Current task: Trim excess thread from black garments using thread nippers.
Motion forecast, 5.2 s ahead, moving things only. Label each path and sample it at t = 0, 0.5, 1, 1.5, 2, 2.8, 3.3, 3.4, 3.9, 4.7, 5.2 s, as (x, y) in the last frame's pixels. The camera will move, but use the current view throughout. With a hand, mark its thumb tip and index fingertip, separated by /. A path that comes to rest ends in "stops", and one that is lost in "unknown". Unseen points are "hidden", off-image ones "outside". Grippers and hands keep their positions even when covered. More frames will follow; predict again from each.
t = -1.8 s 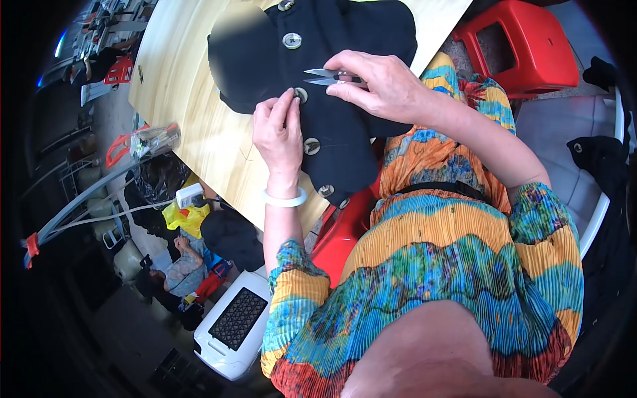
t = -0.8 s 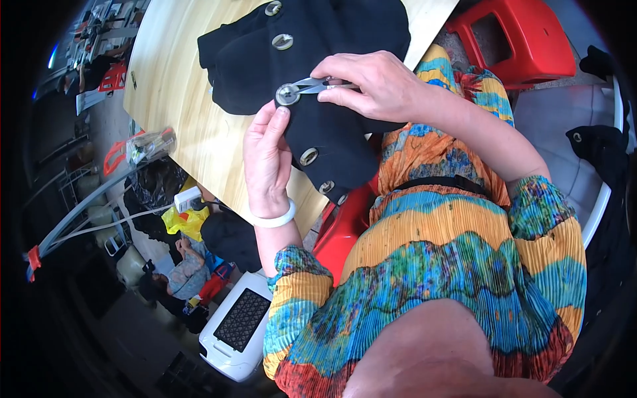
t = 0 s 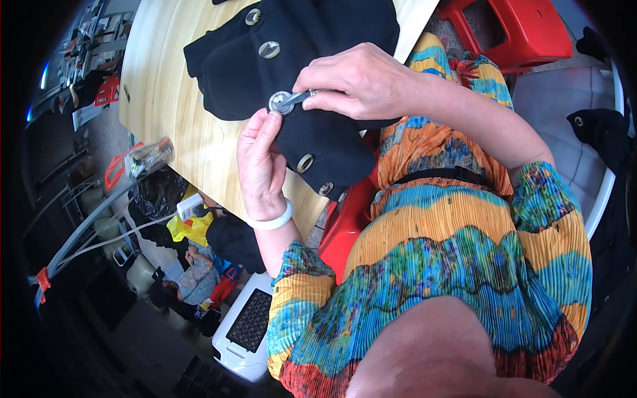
metal thread nippers: (307, 96) (306, 91) (324, 73) (298, 57) (309, 52) (346, 98) (341, 128) (342, 121) (337, 134) (332, 138) (331, 134)
black buttoned garment: (302, 76) (300, 75) (299, 83) (298, 82) (299, 83) (300, 88) stops
left hand: (272, 113)/(276, 107) (272, 112)/(272, 102) (255, 124)/(265, 94) (223, 66)/(224, 55) (285, 137)/(277, 137) (301, 142)/(304, 138) (316, 151)/(312, 137) (320, 153)/(310, 138) (329, 146)/(315, 137) (290, 146)/(297, 142) (289, 147)/(295, 141)
right hand: (313, 103)/(309, 87) (313, 97)/(310, 82) (321, 88)/(320, 71) (290, 77)/(289, 47) (304, 65)/(299, 43) (341, 117)/(330, 88) (336, 139)/(325, 124) (336, 135)/(331, 126) (333, 148)/(334, 143) (339, 147)/(336, 129) (334, 140)/(336, 126)

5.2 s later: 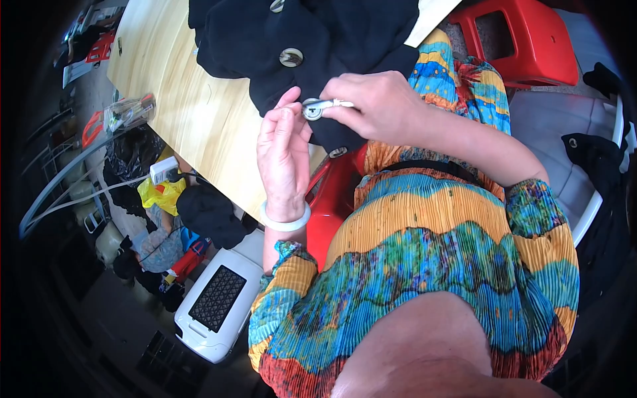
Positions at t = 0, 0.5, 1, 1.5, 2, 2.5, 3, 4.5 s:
metal thread nippers: (330, 103) (348, 81) (347, 121) (390, 39) (350, 105) (347, 100) (368, 43) (325, 14)
black buttoned garment: (307, 55) (309, 59) (312, 54) (306, 51) (309, 43) (310, 45) (310, 44) (301, 33)
left hand: (282, 111)/(290, 105) (309, 122)/(310, 113) (304, 126)/(310, 112) (276, 115)/(280, 88) (278, 113)/(280, 82) (286, 111)/(286, 85) (281, 111)/(285, 87) (254, 75)/(275, 64)
right hand: (332, 109)/(337, 96) (345, 94)/(348, 79) (350, 122)/(333, 102) (362, 71)/(370, 40) (349, 121)/(353, 106) (345, 116)/(350, 100) (353, 63)/(358, 49) (308, 44)/(303, 19)

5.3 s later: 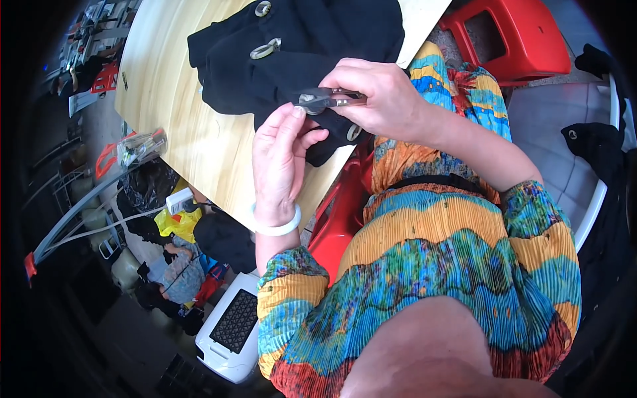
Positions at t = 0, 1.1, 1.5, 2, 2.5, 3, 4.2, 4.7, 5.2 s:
metal thread nippers: (331, 98) (341, 117) (338, 117) (356, 36) (351, 44) (346, 51) (341, 89) (364, 104) (357, 104)
black buttoned garment: (304, 65) (304, 62) (304, 63) (304, 63) (310, 69) (308, 67) (308, 55) (311, 47) (314, 43)
left hand: (294, 110)/(304, 101) (277, 129)/(277, 103) (283, 130)/(277, 103) (273, 130)/(274, 99) (255, 104)/(262, 85) (234, 78)/(259, 63) (301, 97)/(315, 96) (283, 103)/(291, 82) (282, 113)/(288, 83)
right hand: (331, 103)/(328, 87) (342, 129)/(340, 114) (336, 131)/(341, 116) (356, 55)/(350, 37) (350, 20)/(348, 7) (333, 81)/(321, 52) (351, 73)/(342, 59) (362, 124)/(361, 94) (354, 122)/(358, 104)

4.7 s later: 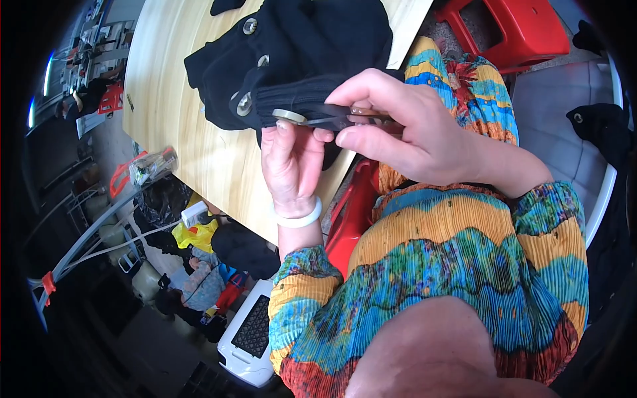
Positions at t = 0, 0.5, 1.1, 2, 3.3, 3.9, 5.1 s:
metal thread nippers: (348, 115) (345, 114) (349, 100) (397, 6) hidden hidden hidden
black buttoned garment: (297, 62) (297, 58) (298, 60) (296, 76) (375, 72) (404, 21) (210, 17)
left hand: (276, 120)/(282, 97) (274, 131)/(278, 100) (276, 132)/(277, 103) (377, 152)/(378, 139) (336, 65)/(325, 27) (347, 28)/outside unknown
right hand: (347, 136)/(345, 106) (343, 133)/(347, 114) (343, 115)/(344, 99) (374, 29)/(367, 17) unknown

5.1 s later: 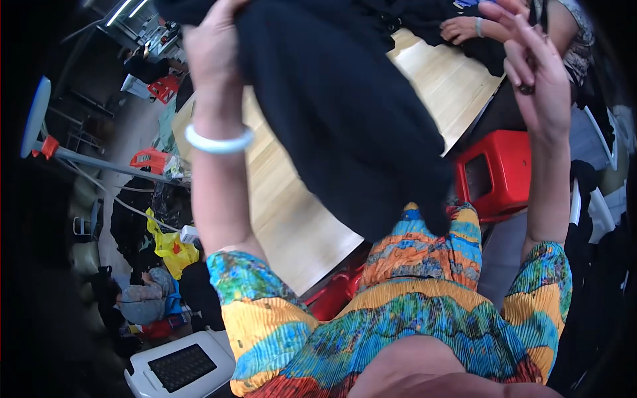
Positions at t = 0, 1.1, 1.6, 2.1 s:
metal thread nippers: (527, 70) (511, 160) hidden hidden
black buttoned garment: (343, 114) (310, 102) hidden hidden
left hand: (230, 1)/outside (310, 105)/(300, 84) (408, 77)/(402, 59) (416, 82)/(411, 66)
right hand: (542, 28)/outside (506, 158)/(500, 152) (565, 213)/(556, 210) (564, 371)/(565, 378)

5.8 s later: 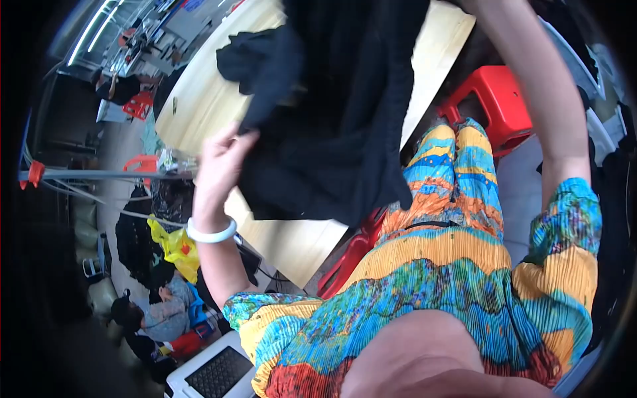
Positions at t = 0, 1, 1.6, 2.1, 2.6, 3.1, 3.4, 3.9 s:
metal thread nippers: hidden (372, 78) (348, 91) (345, 88) (352, 80) (344, 106) (342, 115) (341, 107)
black buttoned garment: (333, 119) (347, 164) (352, 160) (360, 156) (360, 146) (364, 149) (366, 148) (364, 153)
left hand: (250, 138)/(253, 130) (303, 121)/(301, 123) (307, 133)/(306, 117) (330, 107)/(327, 94) (308, 92)/(311, 97) (321, 96)/(324, 103) (330, 99)/(332, 106) (327, 92)/(330, 99)
right hand: outside (365, 86)/(366, 83) (341, 109)/(333, 106) (340, 102)/(333, 104) (342, 92)/(339, 79) (354, 107)/(359, 110) (352, 113)/(357, 116) (348, 101)/(358, 117)

